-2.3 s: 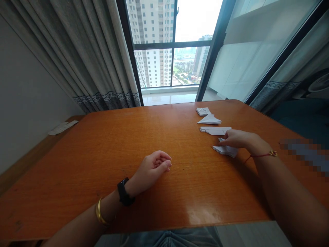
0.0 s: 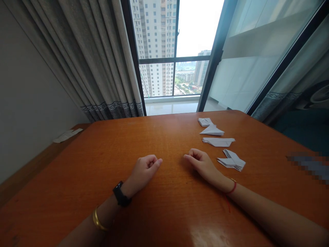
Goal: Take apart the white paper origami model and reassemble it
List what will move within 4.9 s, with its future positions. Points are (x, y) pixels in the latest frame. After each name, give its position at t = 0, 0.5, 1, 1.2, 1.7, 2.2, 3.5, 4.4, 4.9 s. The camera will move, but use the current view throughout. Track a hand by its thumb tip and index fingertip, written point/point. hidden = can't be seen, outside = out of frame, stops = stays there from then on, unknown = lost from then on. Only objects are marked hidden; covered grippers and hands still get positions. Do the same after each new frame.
left hand: (163, 160)/(154, 170) (159, 155)/(153, 167) (157, 153)/(151, 164) (156, 153)/(151, 163) stops

